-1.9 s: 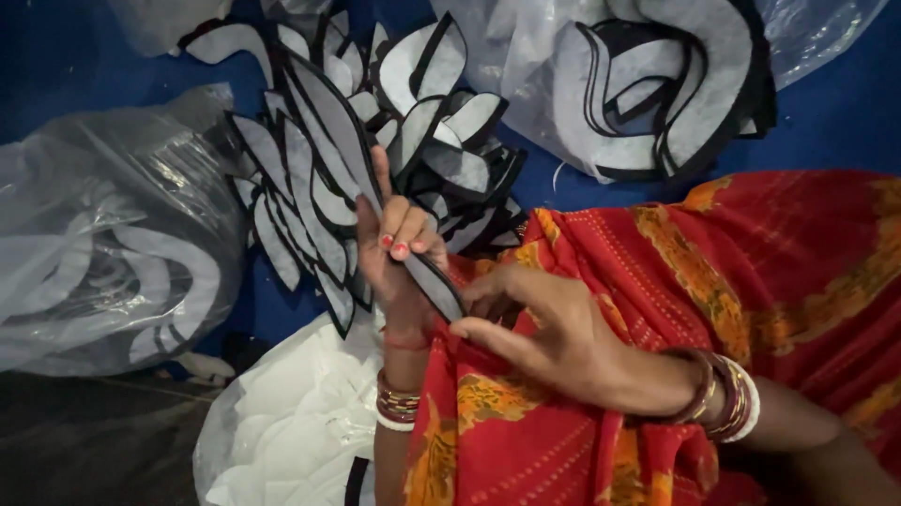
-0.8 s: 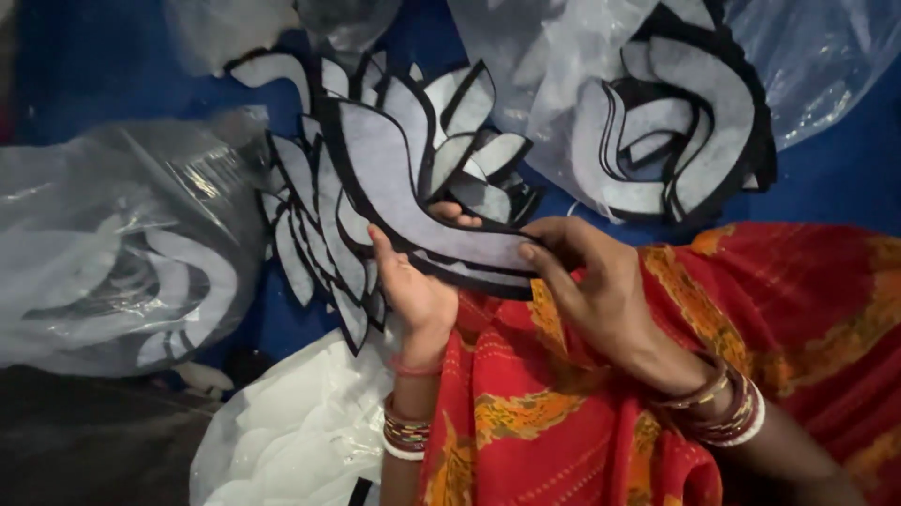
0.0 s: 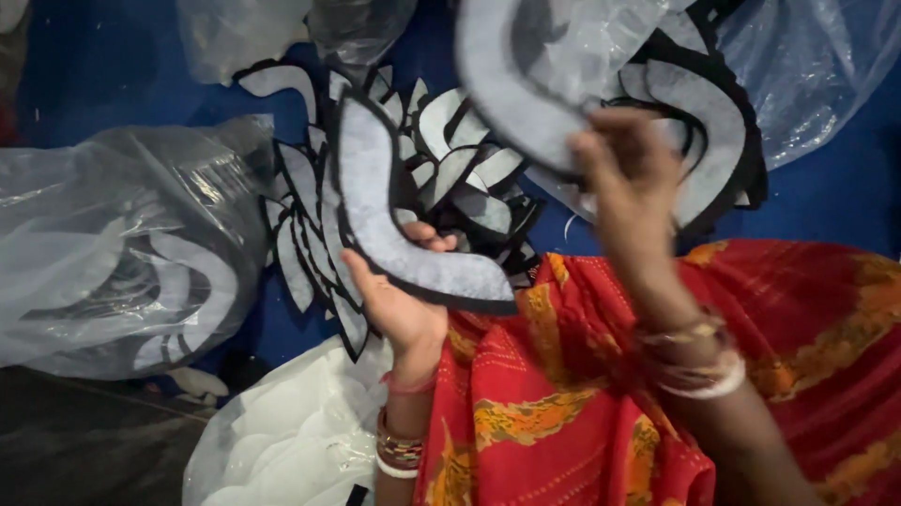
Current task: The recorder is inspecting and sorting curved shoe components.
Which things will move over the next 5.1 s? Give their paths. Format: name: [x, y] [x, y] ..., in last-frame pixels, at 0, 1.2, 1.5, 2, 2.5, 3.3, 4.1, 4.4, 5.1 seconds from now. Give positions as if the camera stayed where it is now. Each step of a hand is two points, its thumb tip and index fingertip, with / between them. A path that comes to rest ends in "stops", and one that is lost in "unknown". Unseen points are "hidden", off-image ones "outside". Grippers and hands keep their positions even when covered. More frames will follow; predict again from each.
curved grey shoe piece with black border: [504, 98] [368, 183] stops
curved pale grey shoe piece with black border: [383, 246] [459, 234] [534, 264] [462, 246] hidden hidden hidden hidden hidden
curved grey shoe piece with scalloped black border: [718, 115] [772, 100] [612, 223] [497, 232] [491, 229] [488, 233] [657, 272] [671, 273] [618, 287]
left hand: [344, 251]/[400, 218] [410, 224]/[469, 204] [490, 220]/[558, 254] [415, 219]/[488, 206] [412, 222]/[476, 194] [430, 221]/[489, 181] [520, 256]/[588, 281] [570, 286]/[592, 264] [557, 271]/[599, 260]
right hand: [580, 140]/[590, 123] [773, 153]/[789, 140] [631, 309]/[588, 292] [548, 330]/[560, 248] [547, 310]/[565, 235] [547, 304]/[565, 229] [666, 198]/[671, 190] [673, 196]/[673, 191] [662, 196]/[660, 193]

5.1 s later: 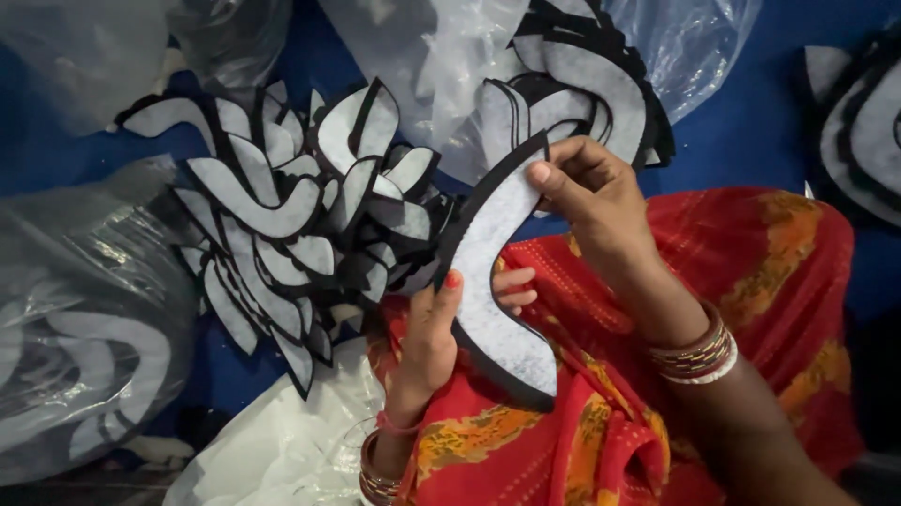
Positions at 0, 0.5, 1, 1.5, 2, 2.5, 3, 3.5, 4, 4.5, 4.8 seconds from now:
curved grey shoe piece with scalloped black border: [474, 281] [481, 279] [472, 277] [472, 280] [469, 268] [487, 260] [493, 258] [506, 240] [475, 267] [473, 277] [473, 281]
left hand: [448, 268]/[496, 245] [471, 278]/[515, 269] [454, 273]/[500, 282] [444, 259]/[491, 265] [441, 258]/[484, 252] [434, 269]/[504, 264] [448, 270]/[507, 262] [495, 287]/[515, 238] [462, 301]/[499, 277] [435, 282]/[491, 268] [435, 286]/[494, 271]
right hand: [538, 169]/[538, 166] [546, 167]/[545, 164] [534, 176]/[541, 143] [532, 170]/[538, 142] [527, 169]/[533, 139] [541, 152]/[542, 133] [535, 148]/[532, 130] [539, 144]/[537, 129] [541, 171]/[543, 147] [552, 186]/[555, 158] [548, 188]/[546, 170]

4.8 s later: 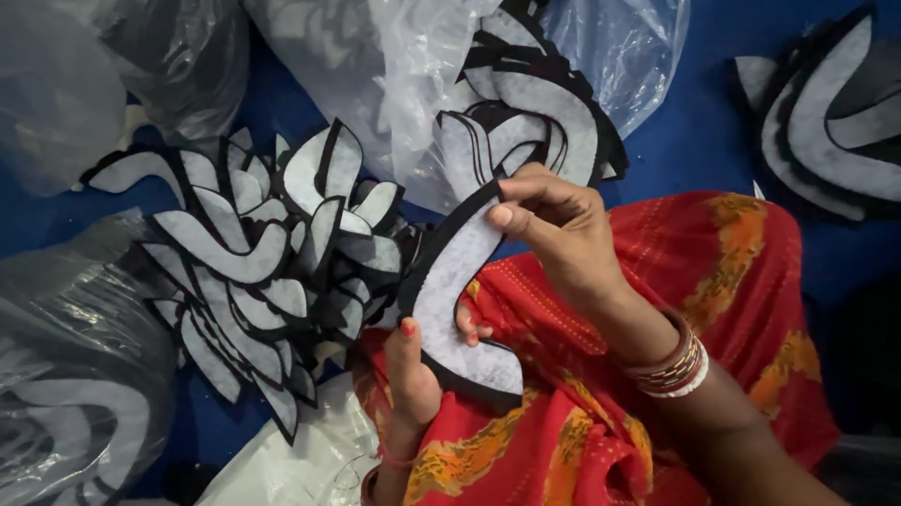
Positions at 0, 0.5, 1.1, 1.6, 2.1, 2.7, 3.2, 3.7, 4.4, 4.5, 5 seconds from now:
curved grey shoe piece with scalloped black border: [436, 309] [446, 308] [451, 313] [432, 309] [446, 321] [430, 301] [447, 295] [464, 285] [440, 290] [388, 280] [294, 306]
left hand: [401, 318]/[460, 296] [404, 323]/[467, 318] [410, 326]/[469, 323] [400, 307]/[454, 310] [418, 305]/[460, 300] [401, 300]/[450, 292] [428, 305]/[464, 303] [437, 308]/[459, 275] [406, 288]/[451, 282] [357, 280]/[409, 276] [267, 305]/[295, 288]
right hand: [497, 215]/[493, 199] [501, 206]/[495, 195] [512, 204]/[513, 182] [488, 220]/[497, 177] [490, 242]/[513, 201] [505, 201]/[506, 188] [497, 176]/[494, 167] [488, 176]/[479, 167] [482, 175]/[475, 164] [466, 185]/[455, 166] [401, 360]/[390, 331]

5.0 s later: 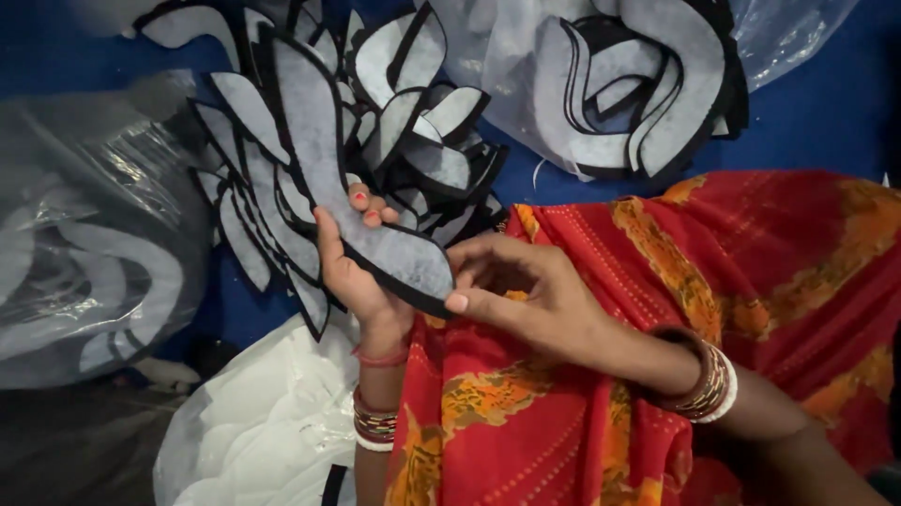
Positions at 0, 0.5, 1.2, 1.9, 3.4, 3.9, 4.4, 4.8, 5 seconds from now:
curved pale grey shoe piece with black border: hidden hidden [400, 121] [409, 207] hidden hidden hidden hidden hidden
curved grey shoe piece with scalloped black border: [338, 218] [340, 219] [159, 126] [281, 160] stops
curved grey shoe piece with scalloped black border: [695, 45] [695, 45] [695, 45] [682, 38] [384, 215] [353, 221] [352, 211] [346, 210] [343, 210]
left hand: [316, 210]/[348, 198] [319, 216]/[350, 194] [411, 232]/[422, 207] [360, 206]/[419, 178] [324, 205]/[380, 163] [305, 222]/[349, 182] [312, 218]/[366, 205] [312, 219]/[358, 197] [311, 216]/[357, 189]
right hand: [461, 300]/[449, 266] [465, 276]/[457, 225] [320, 210]/[315, 168] [680, 83]/[741, 37] [498, 284]/[489, 226] [497, 283]/[465, 246] [490, 294]/[476, 262] [490, 286]/[476, 258] [492, 275]/[478, 248]

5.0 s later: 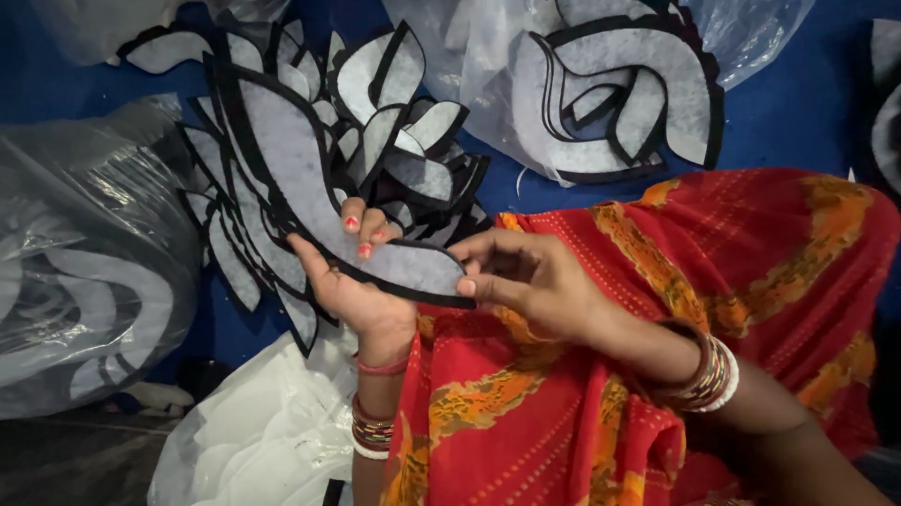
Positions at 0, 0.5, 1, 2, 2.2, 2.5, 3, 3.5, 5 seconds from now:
curved grey shoe piece with scalloped black border: [321, 225] [337, 230] [342, 228] [461, 240] [469, 241] [463, 249] [496, 245] [503, 239] [166, 149]
left hand: [288, 233]/[332, 205] [291, 223]/[353, 213] [325, 218]/[353, 210] [449, 246]/[476, 237] [463, 252]/[492, 238] [466, 265]/[489, 249] [501, 265]/[509, 228] [512, 254]/[515, 198] [402, 219]/[446, 194]
right hand: [466, 284]/[453, 257] [470, 263]/[452, 239] [472, 279]/[444, 235] [555, 179]/[550, 149] [574, 175]/[562, 159] [580, 173]/[562, 156] [583, 134]/[571, 119] [567, 129]/[560, 121] [152, 10]/outside

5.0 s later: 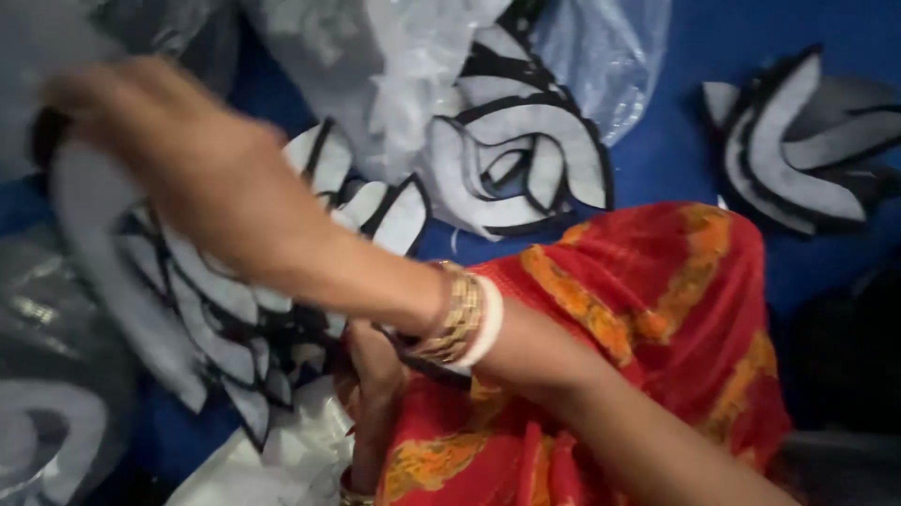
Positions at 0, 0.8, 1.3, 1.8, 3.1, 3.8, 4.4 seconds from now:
curved pale grey shoe piece with black border: [398, 228] [350, 275] hidden hidden hidden hidden hidden
curved grey shoe piece with scalloped black border: [99, 253] [133, 234] stops
curved grey shoe piece with scalloped black border: [560, 124] [535, 134] [424, 281] [417, 272] [423, 268] [301, 265] [264, 282]
left hand: [338, 289]/[377, 262] [299, 271]/[368, 263] [407, 293]/[408, 257] [357, 281]/[424, 254] [423, 276]/[435, 234] [274, 260]/[319, 234] [238, 292]/[283, 271]
right hand: [93, 146]/[79, 104] [598, 157]/[587, 135] [461, 235]/[448, 223] [452, 227]/[430, 211] [460, 227]/[445, 211] [414, 294]/[407, 273] [400, 346]/[394, 300]

